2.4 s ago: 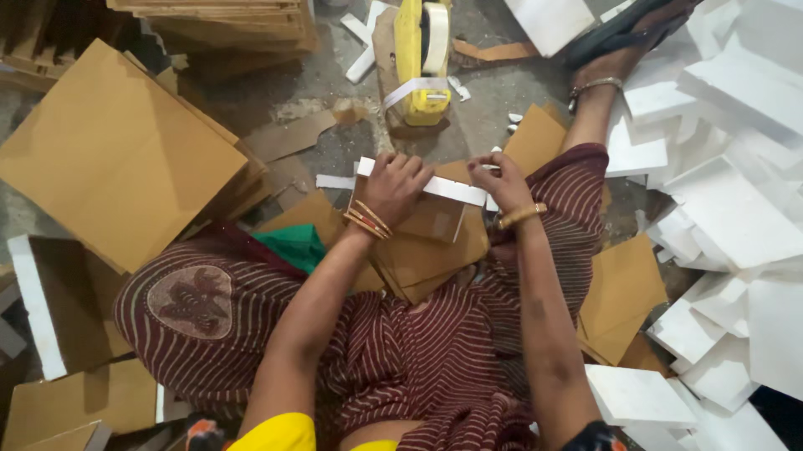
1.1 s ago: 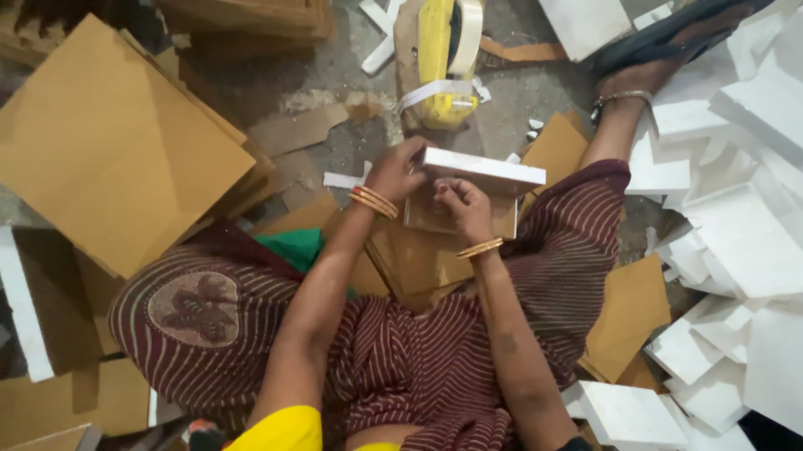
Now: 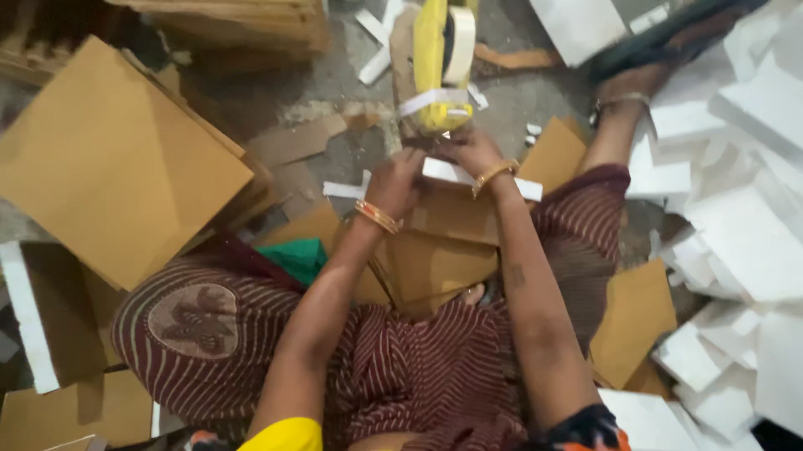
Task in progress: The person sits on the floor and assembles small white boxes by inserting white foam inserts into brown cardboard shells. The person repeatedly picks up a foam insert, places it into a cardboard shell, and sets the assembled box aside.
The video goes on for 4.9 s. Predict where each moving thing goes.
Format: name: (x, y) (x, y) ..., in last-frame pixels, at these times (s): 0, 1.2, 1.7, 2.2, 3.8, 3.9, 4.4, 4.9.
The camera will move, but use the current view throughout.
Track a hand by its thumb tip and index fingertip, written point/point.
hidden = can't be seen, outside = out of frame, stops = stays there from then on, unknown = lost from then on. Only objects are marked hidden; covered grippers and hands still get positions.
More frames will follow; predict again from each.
white foam corner with taped cardboard: (467, 200) (466, 210) (471, 206) (541, 97) hidden hidden hidden hidden
white L-shaped foam insert: (765, 103) (765, 103) (765, 103) (765, 103) (722, 183) (594, 173) (475, 201) (469, 221)
brown cardboard outer shell: (437, 266) (437, 266) (437, 266) (437, 266) (449, 202) (446, 205) (427, 181) (440, 185)
left hand: (412, 180)/(423, 158) (454, 206)/(458, 157) (434, 200)/(423, 143) (427, 204)/(422, 181) (406, 190)/(398, 163) (406, 189)/(398, 163) (403, 183)/(401, 165) (409, 182)/(403, 174)
right hand: (442, 145)/(441, 140) (498, 216)/(501, 183) (522, 211)/(520, 179) (540, 201)/(541, 187) (692, 232)/(748, 220) (595, 246)/(629, 230) (451, 266)/(438, 253) (429, 276)/(422, 259)

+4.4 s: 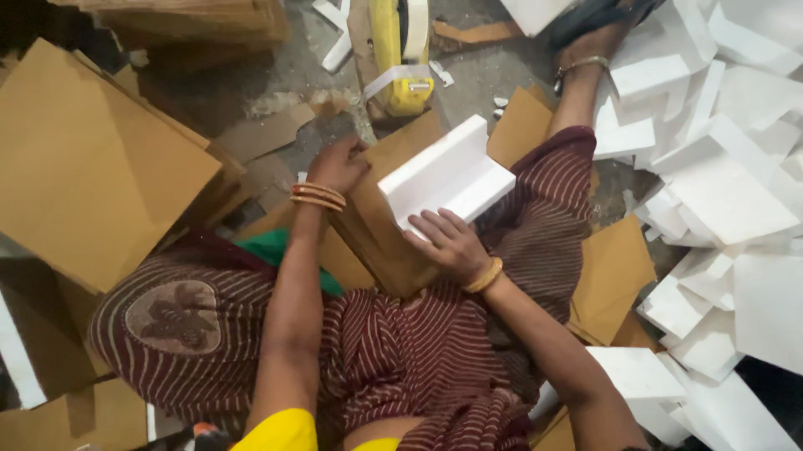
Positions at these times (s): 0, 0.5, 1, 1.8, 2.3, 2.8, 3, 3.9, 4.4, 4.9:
white L-shaped foam insert: (445, 179) (443, 198) (448, 207) (421, 189) (413, 185) (417, 185) stops
brown cardboard outer shell: (391, 160) (406, 163) (424, 169) (426, 157) hidden hidden hidden hidden hidden hidden
folded brown cardboard liner: (615, 273) (615, 273) (615, 273) (615, 273) (615, 273) (615, 273) (615, 273) (615, 273) (634, 265) (685, 212)
left hand: (369, 165)/(365, 148) (374, 163)/(368, 156) (427, 209)/(421, 188) (402, 185)/(405, 161) (388, 182)/(376, 154) (405, 181)/(394, 162) (409, 182)/(398, 159) (412, 182)/(398, 160) (411, 181)/(399, 157) (406, 178)/(398, 163)
right hand: (422, 240)/(407, 227) (401, 252)/(392, 235) (400, 260)/(384, 243) (441, 183)/(454, 158) (439, 188)/(467, 146) (440, 183)/(456, 156) (528, 186)/(536, 167) (700, 287)/(711, 285) (610, 300)/(615, 280) (668, 264)/(667, 246)

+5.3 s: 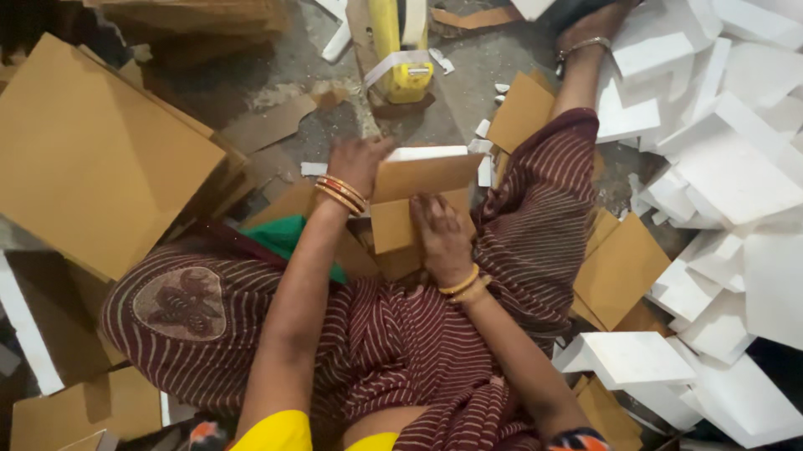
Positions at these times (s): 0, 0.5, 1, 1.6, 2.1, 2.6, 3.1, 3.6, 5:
white L-shaped foam insert: (420, 154) (414, 156) (413, 150) (402, 148) (391, 134) (390, 131) (390, 130) (391, 131) (422, 154)
folded brown cardboard liner: (420, 198) (421, 189) (414, 187) (404, 181) (400, 170) (399, 170) (400, 171) (401, 171) (418, 190)
left hand: (386, 155)/(393, 141) (406, 181)/(389, 148) (396, 172)/(388, 143) (380, 151)/(383, 133) (378, 152)/(374, 127) (379, 149)/(373, 127) (381, 150)/(374, 127) (369, 146)/(376, 126) (367, 156)/(378, 130)
right hand: (428, 227)/(418, 193) (393, 219)/(385, 188) (457, 192)/(478, 158) (415, 173)/(443, 140) (447, 84)/(441, 70) (434, 145)/(429, 146) (423, 144)/(426, 151) (449, 113)/(446, 101) (475, 160)/(463, 130)

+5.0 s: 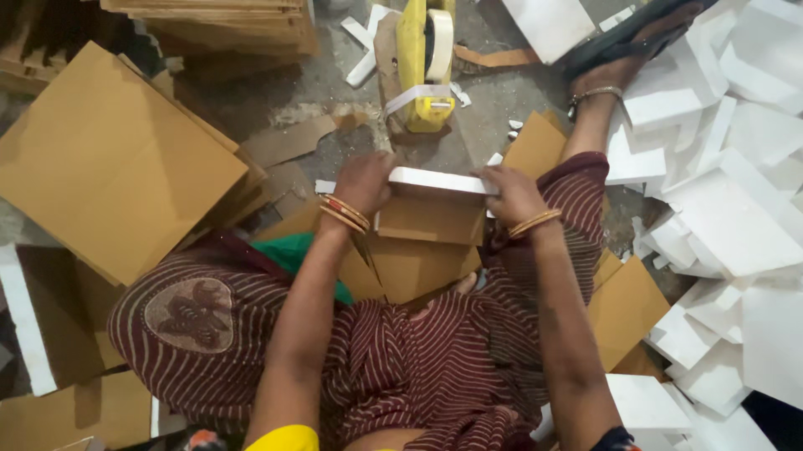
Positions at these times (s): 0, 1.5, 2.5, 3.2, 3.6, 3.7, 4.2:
white L-shaped foam insert: (435, 182) (462, 172) (454, 185) (454, 163) (436, 154) (417, 162) (412, 164)
folded brown cardboard liner: (430, 215) (443, 209) (447, 216) (448, 197) (442, 186) (426, 190) (416, 199)
left hand: (383, 180)/(396, 156) (415, 188)/(411, 162) (416, 194)/(407, 176) (434, 191)/(415, 143) (423, 176)/(427, 145) (408, 170)/(420, 145) (404, 166)/(410, 146)
right hand: (487, 190)/(476, 161) (450, 182)/(453, 183) (431, 170)/(435, 159) (474, 185)/(486, 158) (461, 213)/(465, 199) (467, 202)/(470, 190) (446, 94)/(444, 98)

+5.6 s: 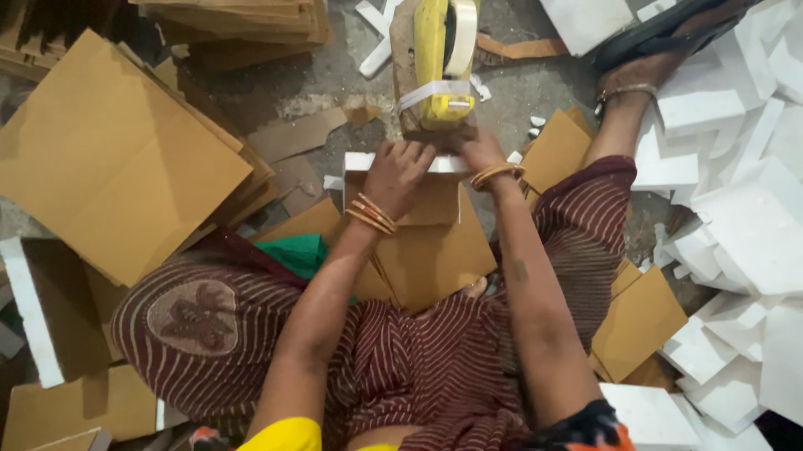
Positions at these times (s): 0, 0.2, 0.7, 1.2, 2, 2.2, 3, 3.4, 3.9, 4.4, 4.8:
white L-shaped foam insert: (427, 164) (433, 173) (447, 192) (459, 174) (478, 172) (477, 170) (460, 174) (463, 176) (455, 174) (469, 194) (463, 187)
folded brown cardboard liner: (427, 200) (429, 206) (438, 226) (446, 208) (485, 205) (487, 205) (457, 210) (459, 211) (462, 213) (458, 228) (460, 223)
left hand: (414, 172)/(427, 146) (422, 181)/(438, 157) (442, 197)/(456, 180) (406, 181)/(419, 156) (429, 179)/(436, 147) (440, 176)/(432, 148) (420, 185)/(429, 151) (422, 188)/(419, 163) (428, 189)/(418, 164) (442, 206)/(443, 163) (427, 188)/(416, 155)
right hand: (451, 132)/(444, 135) (457, 161)/(450, 159) (471, 193)/(473, 171) (509, 134)/(500, 111) (439, 191)/(435, 188) (440, 190)/(435, 184) (442, 142)/(440, 139) (447, 153)/(450, 150) (462, 171)/(469, 157) (459, 204)/(463, 181) (515, 206)/(515, 179)

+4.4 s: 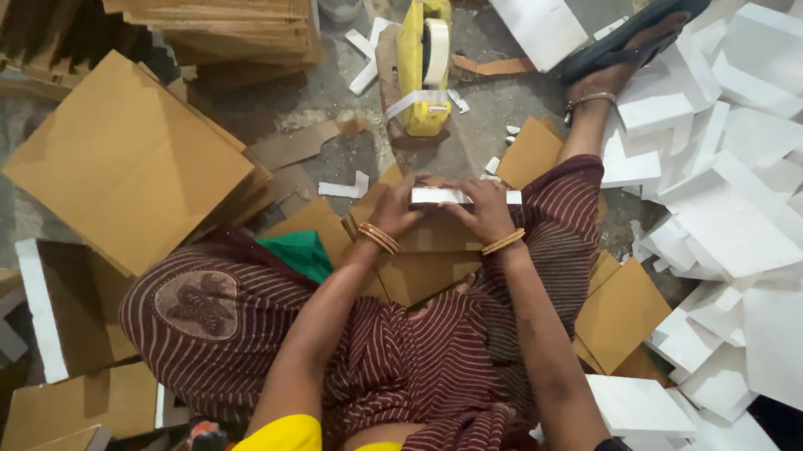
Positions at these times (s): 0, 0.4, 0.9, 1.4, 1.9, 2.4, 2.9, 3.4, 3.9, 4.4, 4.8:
white L-shaped foam insert: (774, 345) (774, 345) (774, 345) (774, 345) outside (724, 307) (436, 256) (429, 259) (444, 252) (433, 208) (426, 203)
brown cardboard outer shell: (424, 273) (424, 273) (424, 273) (424, 273) (424, 273) (424, 273) (424, 273) (412, 210) (443, 205) (437, 174) (431, 168)
left hand: (430, 210)/(429, 170) (416, 197)/(405, 168) (392, 213)/(387, 194) (384, 225)/(376, 194) (389, 231)/(379, 199) (379, 227)/(368, 208) (366, 209)/(369, 205) (384, 218)/(379, 210) (412, 203)/(409, 194) (423, 211)/(420, 188) (412, 198)/(414, 181)
right hand: (445, 206)/(448, 185) (497, 209)/(496, 184) (510, 222)/(513, 213) (566, 253)/(578, 234) (752, 373)/outside (722, 322)/(759, 329) (453, 281)/(449, 272) (441, 303)/(423, 263) (446, 289)/(437, 251) (414, 257)/(412, 230) (466, 207)/(467, 187)

